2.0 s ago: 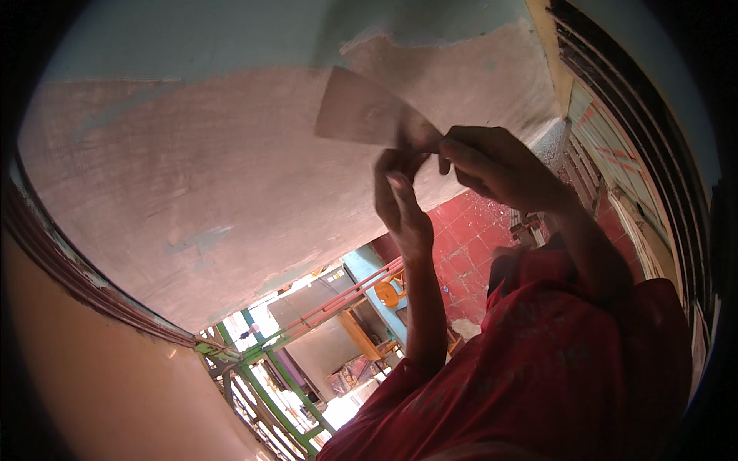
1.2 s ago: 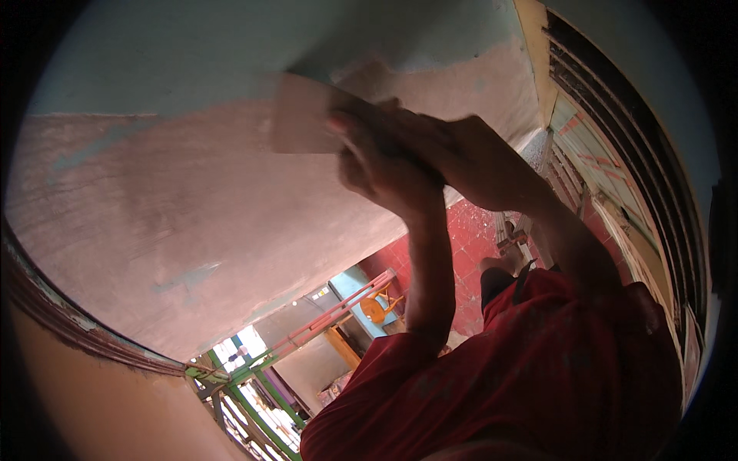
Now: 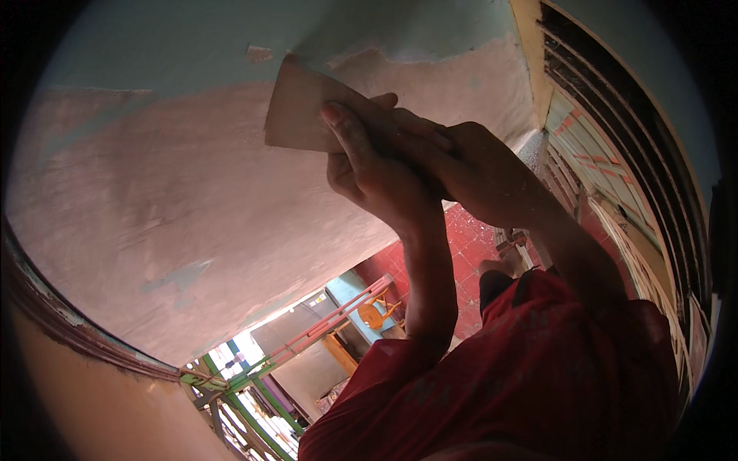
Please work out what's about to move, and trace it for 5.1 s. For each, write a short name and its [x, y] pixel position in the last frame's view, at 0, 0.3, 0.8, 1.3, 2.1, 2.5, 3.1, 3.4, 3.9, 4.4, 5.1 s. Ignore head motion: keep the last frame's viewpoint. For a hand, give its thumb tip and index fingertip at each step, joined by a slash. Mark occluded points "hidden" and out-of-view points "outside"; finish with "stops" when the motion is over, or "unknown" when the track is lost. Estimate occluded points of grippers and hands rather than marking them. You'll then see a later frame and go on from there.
wide metal paint scraper: [329, 113] [309, 104] [271, 89] [231, 91] [193, 92] [315, 91] [329, 108] [312, 104] [299, 95] [204, 124] [178, 118]
left hand: [302, 109]/[371, 96] [289, 106]/[358, 85] [261, 101]/[342, 61] [229, 105]/[307, 49] [206, 108]/[280, 59] [294, 99]/[358, 73] [324, 97]/[375, 94] [303, 101]/[362, 85] [289, 91]/[351, 74] [188, 131]/[266, 82] [163, 130]/[235, 84]
right hand: [408, 153]/[381, 138] [403, 152]/[366, 120] [386, 138]/[349, 100] [360, 134]/[347, 117] [334, 153]/[308, 107] [405, 144]/[384, 124] [399, 135]/[380, 123] [389, 130]/[360, 109] [390, 135]/[357, 103] [351, 172]/[344, 199] [324, 166]/[314, 188]

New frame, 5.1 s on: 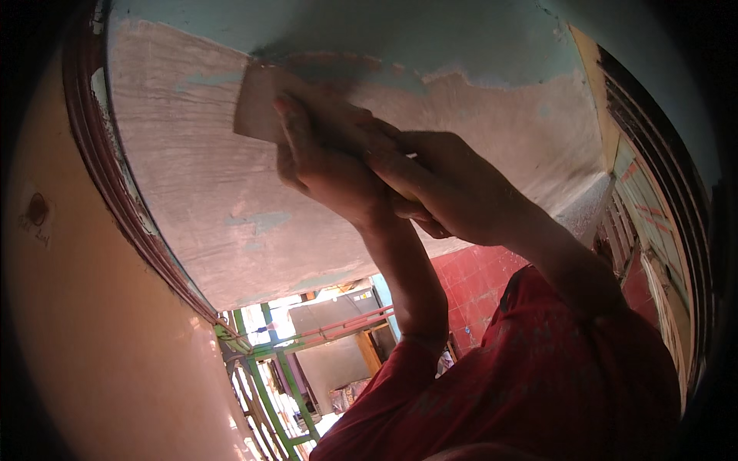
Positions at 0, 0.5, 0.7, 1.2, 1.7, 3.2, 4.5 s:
wide metal paint scraper: [285, 106] [257, 94] [209, 70] [174, 55] [149, 17] outside hidden
left hand: [273, 112]/[327, 91] [243, 93]/[304, 80] [215, 65]/[262, 60] [186, 69]/[245, 47] [170, 51]/[220, 29] [172, 1]/outside outside
right hand: [380, 158]/[374, 176] [336, 136]/[357, 183] [304, 113]/[313, 165] [246, 96]/[289, 173] [215, 63]/[276, 154] [307, 22]/[349, 109] outside/[279, 21]

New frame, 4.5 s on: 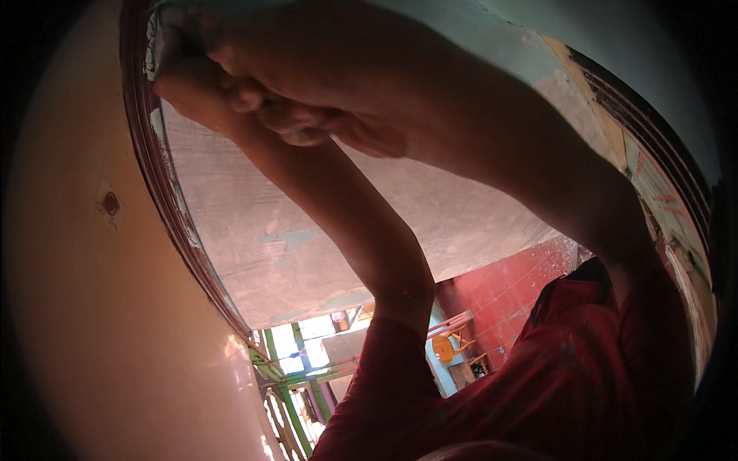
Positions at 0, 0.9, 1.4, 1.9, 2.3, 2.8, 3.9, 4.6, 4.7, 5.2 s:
wide metal paint scraper: [175, 30] [433, 138] [612, 210] [383, 148] [339, 155] [326, 154] [314, 157] [295, 155] [271, 142] [256, 139]
left hand: [197, 56]/[250, 32] [459, 145]/[464, 135] [516, 348]/[514, 349] [501, 273]/[506, 272] [338, 176]/[372, 130] [317, 159]/[347, 126] [304, 154]/[334, 126] [284, 147]/[317, 115] [272, 140]/[305, 105] [260, 144]/[294, 108]
right hand: [243, 50]/[274, 104] [509, 152]/[509, 191] [618, 231]/[626, 224] [431, 191]/[412, 151] [385, 192]/[358, 156] [390, 202]/[358, 156] [373, 206]/[343, 162] [356, 200]/[324, 156] [347, 190]/[312, 148] [333, 192]/[299, 144]

